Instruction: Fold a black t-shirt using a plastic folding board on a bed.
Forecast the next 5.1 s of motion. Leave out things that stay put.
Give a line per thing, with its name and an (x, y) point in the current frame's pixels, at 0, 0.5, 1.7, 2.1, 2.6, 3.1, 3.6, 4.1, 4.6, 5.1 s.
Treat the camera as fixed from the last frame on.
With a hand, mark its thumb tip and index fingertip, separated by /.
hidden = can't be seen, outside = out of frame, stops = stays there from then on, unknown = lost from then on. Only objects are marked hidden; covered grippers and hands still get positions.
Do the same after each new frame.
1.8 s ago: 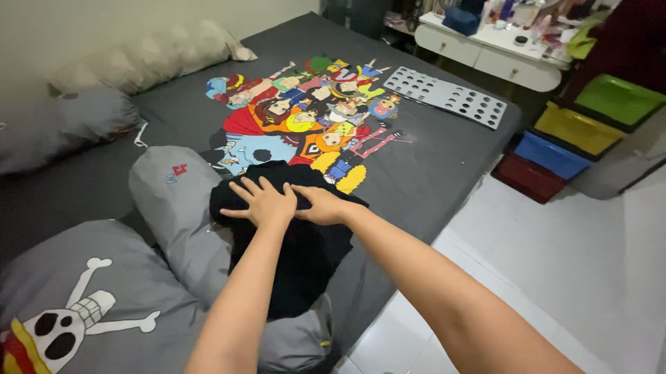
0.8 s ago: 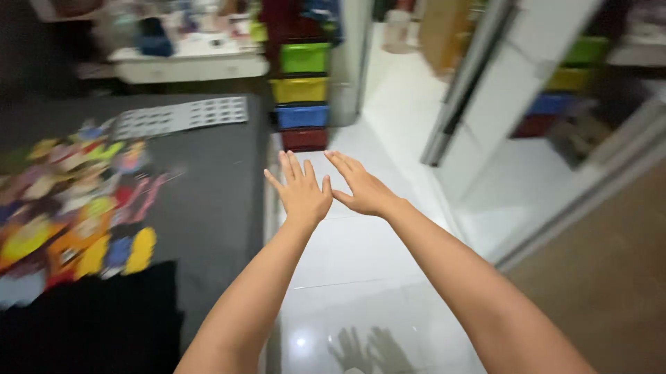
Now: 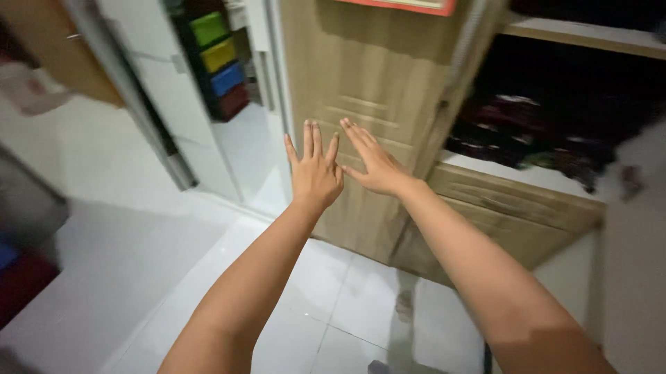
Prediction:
wooden wardrobe door with mirror: (637, 239) (637, 239) (637, 239) outside outside outside outside (654, 110) (619, 77) (612, 61)
left hand: (337, 165)/(333, 133) (460, 180)/(469, 138) outside outside outside outside (593, 204)/(576, 120) (491, 175)/(509, 112) (476, 127)/(492, 75) (481, 98)/(507, 57)
right hand: (344, 171)/(343, 120) (463, 184)/(481, 132) outside outside outside outside (554, 152)/(607, 96) (492, 128)/(530, 83) (475, 89)/(517, 55) (479, 63)/(518, 36)

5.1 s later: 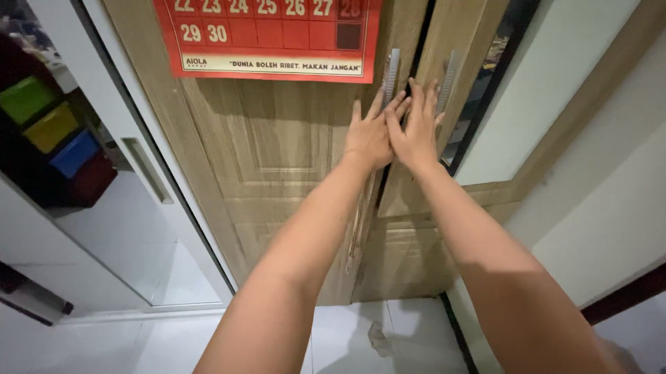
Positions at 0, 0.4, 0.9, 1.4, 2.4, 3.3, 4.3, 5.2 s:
wooden wardrobe door with mirror: (510, 99) (488, 96) (498, 90) (479, 104) hidden hidden hidden hidden
left hand: (398, 140)/(409, 98) (386, 118)/(409, 81) (393, 117)/(408, 83) (366, 138)/(372, 100) (80, 348)/(32, 316) unknown
right hand: (387, 110)/(414, 78) (393, 90)/(423, 65) (395, 82)/(420, 55) (364, 109)/(391, 75) (98, 341)/(36, 311) unknown

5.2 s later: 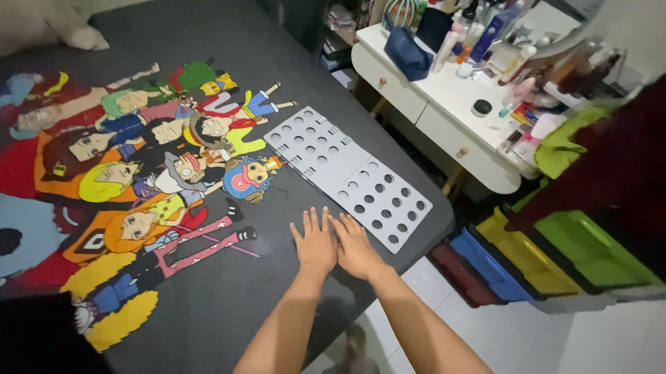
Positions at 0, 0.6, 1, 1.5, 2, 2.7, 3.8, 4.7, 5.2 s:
gray plastic folding board: (348, 177) (348, 177) (344, 174) (279, 197) (191, 236) (196, 237) (182, 232) (233, 208) (227, 199)
left hand: (334, 238)/(324, 208) (344, 230)/(336, 207) (344, 234)/(332, 210) (266, 259)/(254, 241) (178, 285)/(177, 282) (207, 272)/(180, 284) (172, 259)/(174, 256) (278, 251)/(270, 232) (274, 244)/(261, 237)
right hand: (339, 246)/(332, 217) (347, 235)/(344, 212) (348, 226)/(340, 203) (268, 254)/(258, 238) (165, 304)/(160, 284) (239, 249)/(244, 226) (196, 232)/(207, 221) (301, 189)/(282, 170) (276, 210)/(274, 186)

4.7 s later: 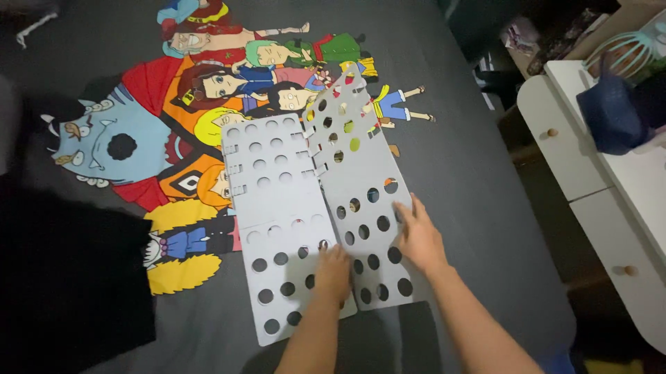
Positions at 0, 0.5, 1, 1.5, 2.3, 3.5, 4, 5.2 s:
gray plastic folding board: (323, 218) (320, 209) (320, 211) (308, 218) (276, 229) (262, 225) stops
black t-shirt with gold emblem: (73, 275) (73, 275) (73, 275) (73, 275) (73, 275) (73, 275) (66, 286) (78, 204)
left hand: (344, 280)/(345, 255) (345, 275)/(335, 257) (330, 267)/(332, 234) (244, 268)/(239, 228) (173, 295)/(158, 264) outside outside outside
right hand: (407, 235)/(396, 203) (369, 245)/(377, 216) (325, 242)/(319, 226) (227, 256)/(222, 230) (172, 290)/(157, 258) outside outside outside

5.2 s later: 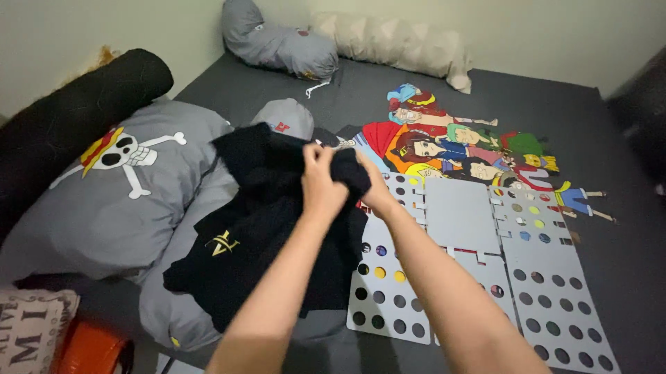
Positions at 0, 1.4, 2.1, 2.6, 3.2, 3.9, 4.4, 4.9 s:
black t-shirt with gold emblem: (307, 197) (293, 226) (268, 183) (212, 95) (305, 214) (296, 210) (354, 243) (337, 235)
left hand: (341, 169)/(333, 149) (290, 228)/(275, 230) (261, 154)/(254, 154) (214, 79)/(199, 75) (254, 154)/(245, 139) (285, 192)/(276, 189) (273, 204)/(232, 178) (265, 215)/(235, 198)
right hand: (343, 174)/(340, 154) (305, 240)/(337, 228) (293, 175)/(301, 161) (253, 106)/(264, 88) (340, 225)/(366, 201) (315, 215)/(326, 203) (371, 224)/(377, 216) (274, 233)/(257, 183)

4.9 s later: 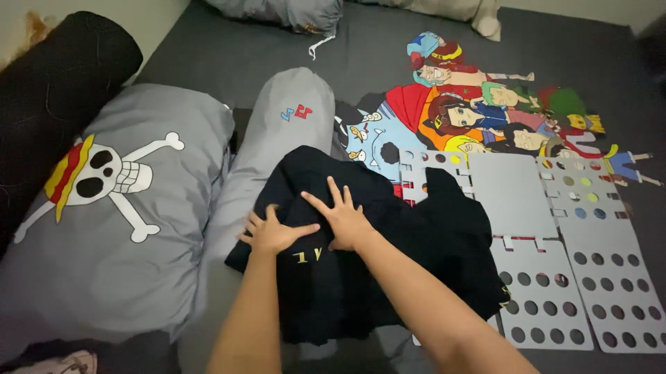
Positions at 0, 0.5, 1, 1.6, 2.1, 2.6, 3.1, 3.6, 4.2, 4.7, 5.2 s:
black t-shirt with gold emblem: (437, 255) (437, 255) (437, 255) (437, 255) (438, 261) (461, 257) (467, 262) (476, 279) (435, 267) (409, 204) (248, 199)
black t-shirt with gold lettering: (307, 234) (310, 241) (235, 223) (228, 214) stops
left hand: (317, 230)/(268, 208) (320, 231)/(302, 214) (222, 206)/(180, 189) (343, 263)/(340, 234) (400, 291)/(399, 265) (393, 288)/(400, 271) (430, 281)/(432, 275) (448, 230)/(442, 223) (390, 293)/(389, 276) (344, 165)/(338, 148) (194, 158)/(175, 137)
right hand: (333, 252)/(303, 193) (332, 235)/(308, 200) (244, 208)/(218, 161) (360, 271)/(358, 234) (460, 314)/(462, 287) (455, 335)/(460, 315) (446, 318)/(460, 309) (493, 323)/(517, 305) (462, 314)/(461, 301) (440, 167)/(440, 152) (338, 187)/(342, 172)

